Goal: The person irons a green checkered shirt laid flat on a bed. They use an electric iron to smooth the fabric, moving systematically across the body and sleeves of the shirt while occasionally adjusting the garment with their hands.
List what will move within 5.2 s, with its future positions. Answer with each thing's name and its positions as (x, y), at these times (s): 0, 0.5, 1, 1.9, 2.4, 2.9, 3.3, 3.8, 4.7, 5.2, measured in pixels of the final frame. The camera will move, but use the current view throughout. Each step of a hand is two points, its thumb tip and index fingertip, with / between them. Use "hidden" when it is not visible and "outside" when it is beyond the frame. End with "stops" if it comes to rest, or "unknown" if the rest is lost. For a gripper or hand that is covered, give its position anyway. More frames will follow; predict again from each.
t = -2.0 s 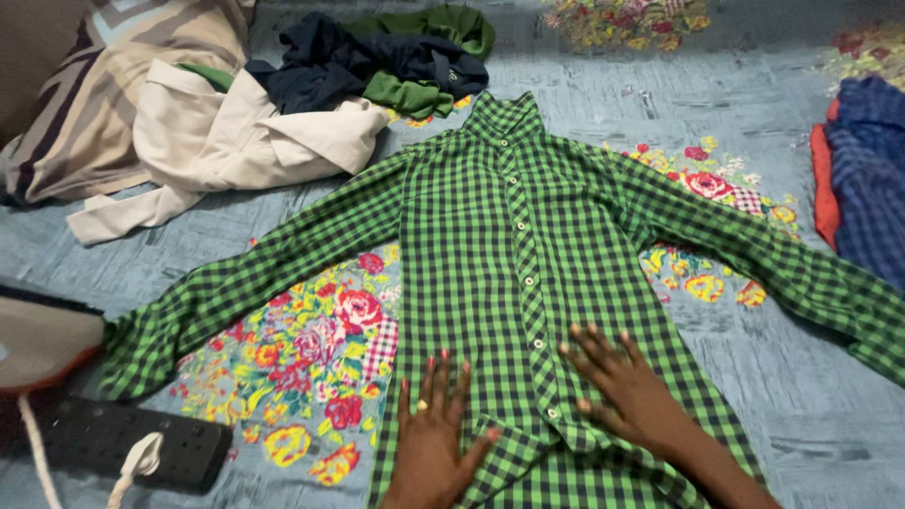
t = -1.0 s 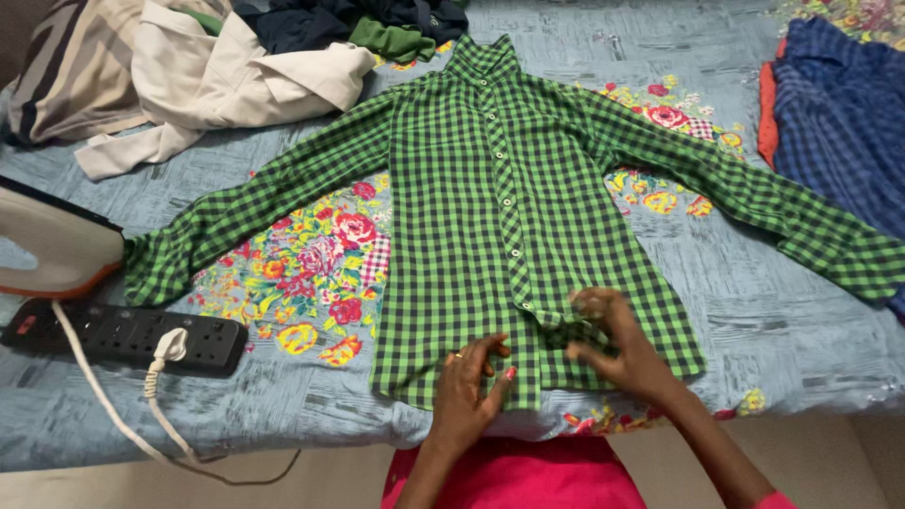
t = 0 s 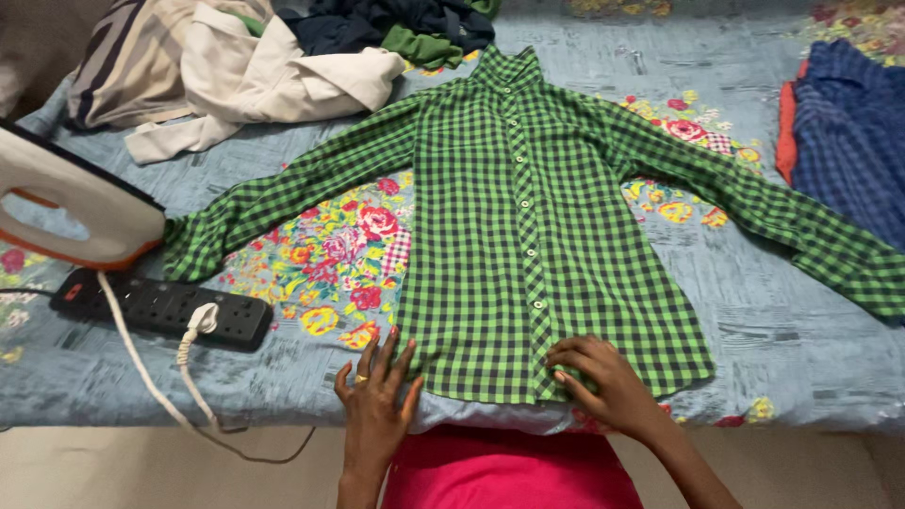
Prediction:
white and orange electric iron: (71, 201) (71, 201) (58, 182) (486, 281) (484, 270) (477, 213) (474, 138) (470, 114) (445, 146) (444, 125)
left hand: (422, 382)/(409, 342) (214, 294)/(157, 279) (41, 210)/(16, 217) (471, 220)/(459, 230) (464, 309)/(454, 293) (431, 269)/(428, 271) (441, 235)/(432, 196) (436, 232)/(429, 203) (431, 231)/(431, 211) (425, 228)/(425, 206)
right hand: (558, 375)/(549, 364) (545, 360)/(543, 355) (560, 368)/(554, 361) (543, 286)/(531, 287) (474, 273)/(492, 224) (473, 200)/(491, 155) (478, 123)/(486, 81) (468, 95)/(480, 55) (445, 126)/(454, 87) (445, 106)/(448, 64)

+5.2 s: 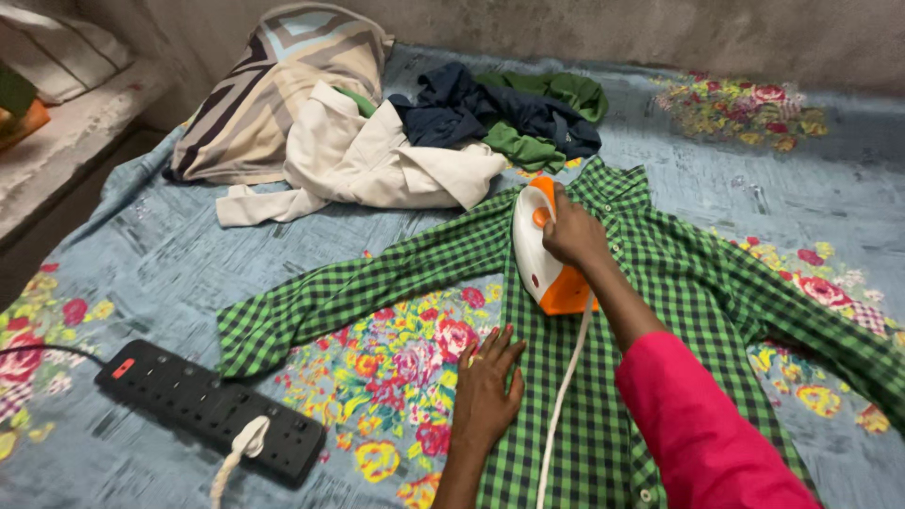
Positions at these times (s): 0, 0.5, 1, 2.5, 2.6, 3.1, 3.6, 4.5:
white and orange electric iron: (549, 246) (552, 288) (541, 248) (581, 259) (579, 250) (580, 242) (582, 278) (590, 488)
left hand: (518, 372)/(520, 342) (517, 371)/(501, 328) (517, 373)/(514, 334) (515, 369)/(514, 334) (515, 368)/(514, 333) (518, 367)/(516, 331) (602, 487)/(592, 433) outside/(503, 459)
right hand: (552, 224)/(561, 180) (554, 269)/(566, 220) (543, 227)/(555, 183) (583, 236)/(601, 195) (581, 226)/(599, 185) (581, 222)/(598, 176) (583, 258)/(602, 212) (587, 451)/(606, 389)

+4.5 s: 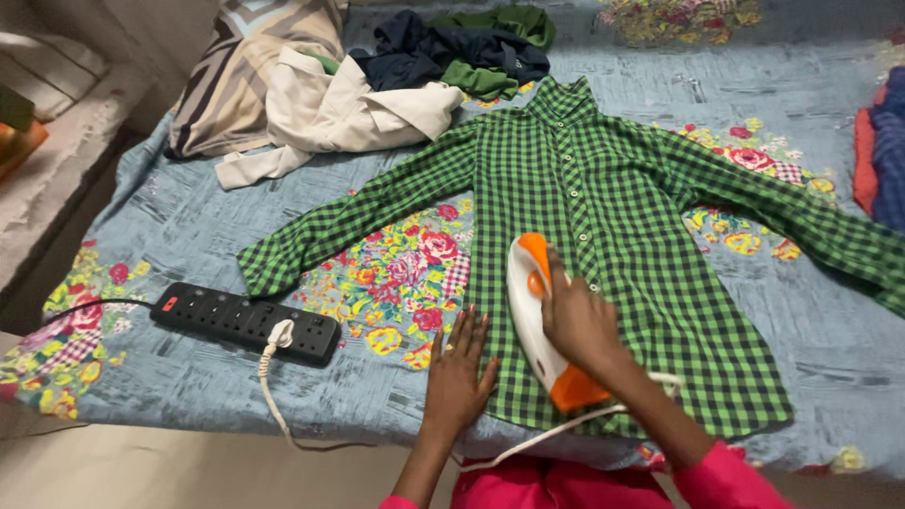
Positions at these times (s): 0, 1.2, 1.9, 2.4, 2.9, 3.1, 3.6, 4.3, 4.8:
white and orange electric iron: (550, 322) (514, 272) (502, 250) (505, 225) (505, 323) (527, 368) (506, 373) (547, 380) (525, 272)
left hand: (496, 361)/(483, 318) (491, 356)/(464, 309) (482, 362)/(457, 306) (483, 360)/(461, 313) (443, 338)/(430, 303) (422, 338)/(419, 302) (423, 344)/(418, 305) (423, 348)/(425, 313) (454, 345)/(453, 316)
right hand: (545, 296)/(556, 247) (511, 251)/(517, 199) (498, 231)/(512, 184) (499, 205)/(512, 160) (499, 305)/(505, 249) (526, 352)/(515, 288) (514, 370)/(481, 314) (554, 372)/(557, 304) (527, 256)/(530, 203)

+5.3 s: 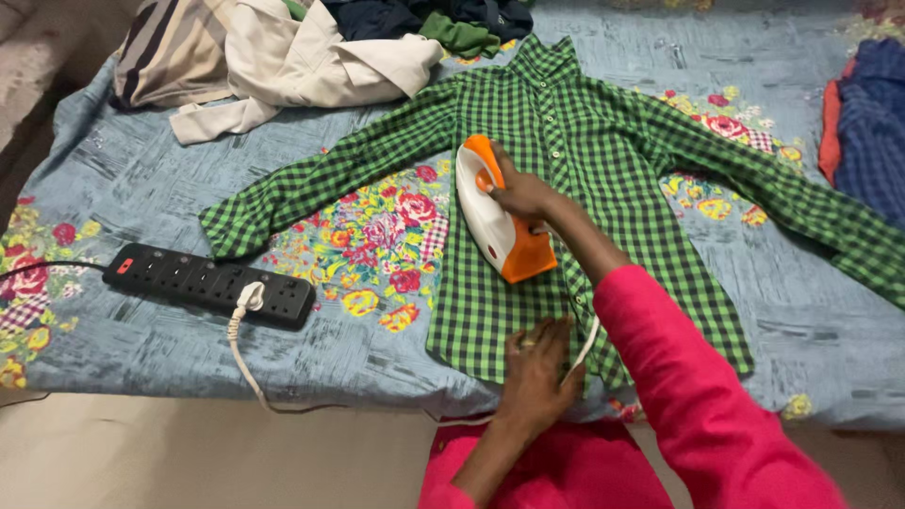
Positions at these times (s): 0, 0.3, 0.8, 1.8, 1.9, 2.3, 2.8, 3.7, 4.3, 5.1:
white and orange electric iron: (501, 209) (511, 226) (517, 247) (618, 254) (615, 247) (610, 230) (648, 354) (669, 209) (672, 235) (638, 136)
left hand: (580, 367)/(565, 319) (611, 321)/(567, 267) (652, 508)/(667, 453) (567, 287)/(574, 243) (563, 290)/(571, 249) (562, 283)/(559, 244) (567, 296)/(580, 253) (591, 351)/(608, 341) (593, 359)/(606, 351) (588, 368)/(598, 359)
right hand: (489, 190)/(501, 140) (498, 206)/(512, 151) (505, 226)/(511, 172) (619, 231)/(635, 179) (619, 230)/(630, 178) (611, 211)/(628, 160) (654, 340)/(676, 279) (676, 190)/(691, 142) (677, 217)/(695, 166) (640, 114)/(658, 71)

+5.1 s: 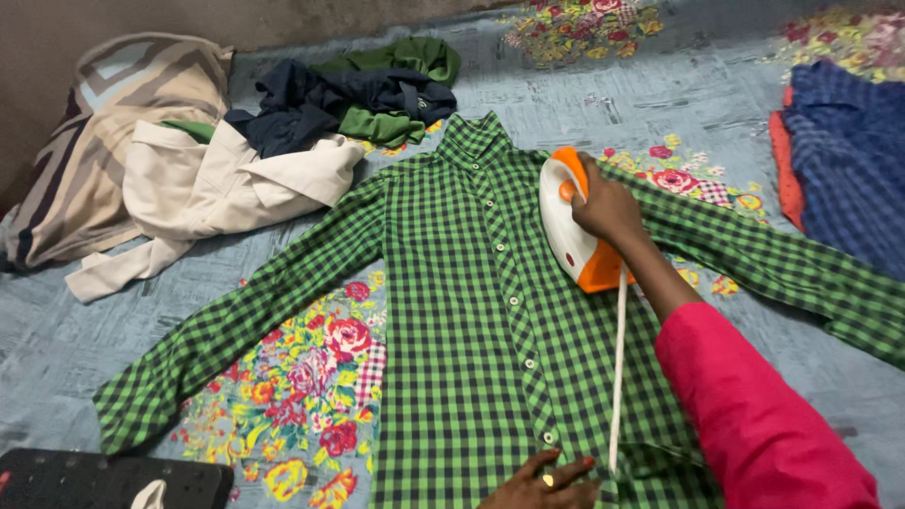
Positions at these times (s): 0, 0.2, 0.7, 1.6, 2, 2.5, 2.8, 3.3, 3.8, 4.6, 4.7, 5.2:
white and orange electric iron: (580, 219) (573, 206) (569, 212) (589, 276) (553, 220) (543, 202) (543, 206) (557, 233) (528, 190) (521, 168) (524, 176) (534, 192)
left hand: (578, 506)/(588, 490) (589, 493)/(602, 475) (580, 505)/(601, 485) (531, 343)/(512, 301) (525, 342)/(505, 300) (536, 348)/(509, 303) (531, 345)/(510, 301) (528, 344)/(507, 302) (529, 343)/(507, 303) (531, 347)/(509, 305) (530, 345)/(508, 302) (564, 385)/(540, 333)
right hand: (576, 197)/(585, 150) (571, 183)/(579, 138) (567, 188)/(574, 141) (584, 253)/(585, 201) (549, 199)/(553, 152) (538, 179)/(541, 137) (541, 182)/(544, 139) (555, 210)/(553, 161) (527, 171)/(524, 129) (518, 150)/(520, 107) (521, 157)/(523, 112) (532, 171)/(536, 126)

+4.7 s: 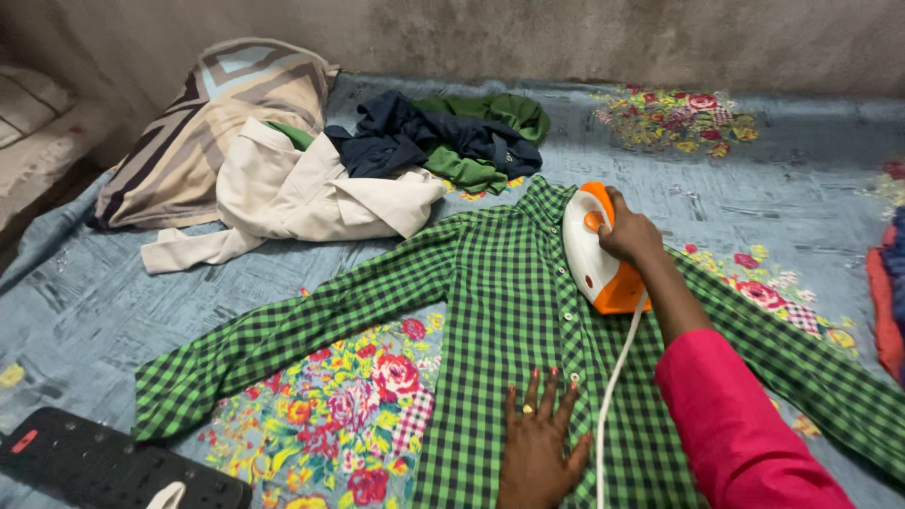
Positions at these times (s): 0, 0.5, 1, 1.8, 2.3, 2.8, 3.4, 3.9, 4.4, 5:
white and orange electric iron: (601, 247) (611, 267) (648, 324) (638, 335) (624, 308) (662, 416) outside (698, 470) stops
left hand: (590, 435)/(572, 380) (622, 490)/(603, 424) outside (550, 472)/(543, 423) (547, 469)/(544, 424) (548, 469)/(547, 424) (542, 472)/(540, 429) (553, 497)/(548, 445) outside outside
right hand: (602, 228)/(613, 185) (615, 246)/(627, 202) (644, 293)/(649, 246) (637, 312)/(645, 258) (625, 286)/(637, 237) (662, 389)/(676, 329) outside (704, 447)/(711, 379) stops

